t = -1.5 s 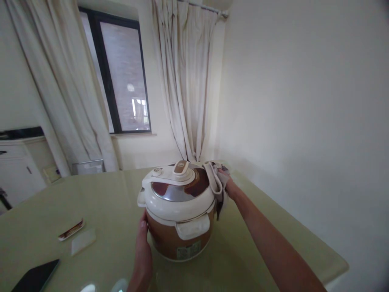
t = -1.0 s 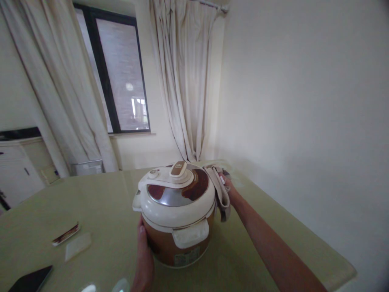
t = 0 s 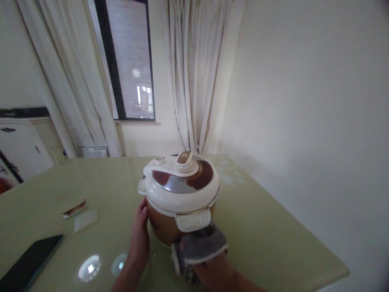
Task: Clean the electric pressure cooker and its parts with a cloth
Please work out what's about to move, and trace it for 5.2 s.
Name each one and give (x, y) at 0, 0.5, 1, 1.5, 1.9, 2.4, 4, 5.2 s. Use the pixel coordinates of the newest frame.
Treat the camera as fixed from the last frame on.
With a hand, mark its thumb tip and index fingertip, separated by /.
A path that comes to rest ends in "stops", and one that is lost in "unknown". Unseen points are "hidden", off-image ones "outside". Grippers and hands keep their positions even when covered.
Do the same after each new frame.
gray patterned cloth: (198, 247) (148, 220) (178, 242) (221, 227) (230, 236) stops
left hand: (146, 206)/(149, 198) (130, 207)/(133, 202) (129, 205)/(142, 196) (146, 207)/(148, 195) (148, 209)/(147, 197) (135, 180)/(137, 171) unknown
right hand: (191, 257)/(181, 246) (116, 226)/(115, 212) (166, 272)/(158, 269) (219, 212)/(216, 199) (228, 231)/(221, 196) (171, 173)/(174, 162) (173, 162)/(176, 162) (177, 155)/(180, 153)

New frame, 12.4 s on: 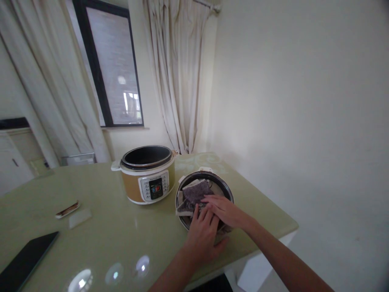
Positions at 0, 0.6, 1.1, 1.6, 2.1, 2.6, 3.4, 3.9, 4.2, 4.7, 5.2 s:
gray patterned cloth: (199, 200) (194, 204) (215, 214) (190, 204) (197, 217) (196, 219) (203, 193) (187, 194) (191, 214) (210, 219) (198, 213)
left hand: (224, 236)/(222, 213) (181, 203)/(180, 196) (175, 202)/(175, 191) (174, 203)/(172, 193) (174, 203)/(172, 191) (174, 202)/(172, 192) (173, 202)/(173, 192) (173, 203)/(172, 193) (173, 203)/(176, 197) (172, 203)/(172, 191) (172, 204)/(172, 192)
right hand: (206, 204)/(200, 202) (189, 212)/(185, 192) (215, 217)/(209, 211) (182, 194)/(181, 184) (197, 227)/(191, 213) (195, 226)/(191, 218) (202, 189)/(199, 186) (182, 189)/(183, 178) (184, 211)/(180, 206) (218, 233)/(207, 213) (194, 212)/(188, 202)

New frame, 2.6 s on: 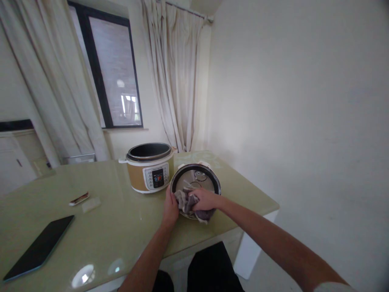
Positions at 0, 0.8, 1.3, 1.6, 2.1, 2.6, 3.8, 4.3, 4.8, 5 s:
gray patterned cloth: (193, 204) (199, 183) (185, 184) (189, 199) (205, 203) (195, 197) (190, 212) (186, 220) (222, 186) (216, 173)
right hand: (193, 209)/(189, 204) (199, 179)/(196, 177) (181, 179)/(182, 170) (183, 197)/(179, 193) (212, 214)/(203, 200) (191, 196)/(186, 189) (197, 216)/(194, 215) (187, 229)/(176, 211) (218, 193)/(218, 196) (212, 180)/(212, 181)

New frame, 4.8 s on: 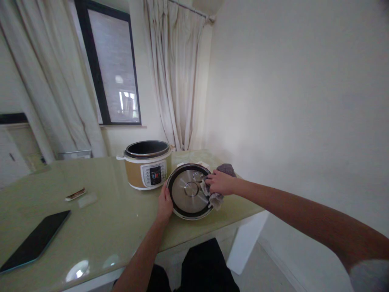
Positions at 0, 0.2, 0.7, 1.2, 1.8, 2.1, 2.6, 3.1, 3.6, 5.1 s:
gray patterned cloth: (218, 184) (213, 171) (192, 205) (199, 190) (195, 188) (186, 198) (200, 204) (204, 176) hidden (189, 203)
right hand: (214, 190)/(213, 193) (208, 178)/(209, 179) (189, 204)/(183, 202) (197, 198)/(191, 193) (193, 191)/(189, 185) (182, 199)/(179, 194) (194, 204)/(191, 200) (189, 175)/(190, 174) unknown

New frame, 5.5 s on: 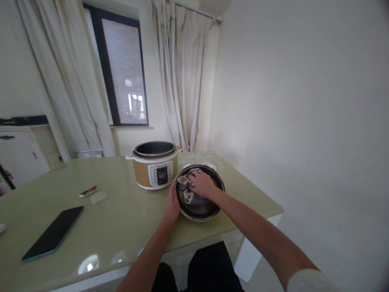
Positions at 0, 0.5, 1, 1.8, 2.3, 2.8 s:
gray patterned cloth: (193, 189) (198, 195) (191, 201) (195, 200) (187, 193) (195, 196)
right hand: (190, 189)/(189, 180) (204, 207)/(196, 185) (191, 209)/(185, 191) (192, 208)/(194, 196) (182, 196)/(182, 183) (192, 205)/(196, 192)

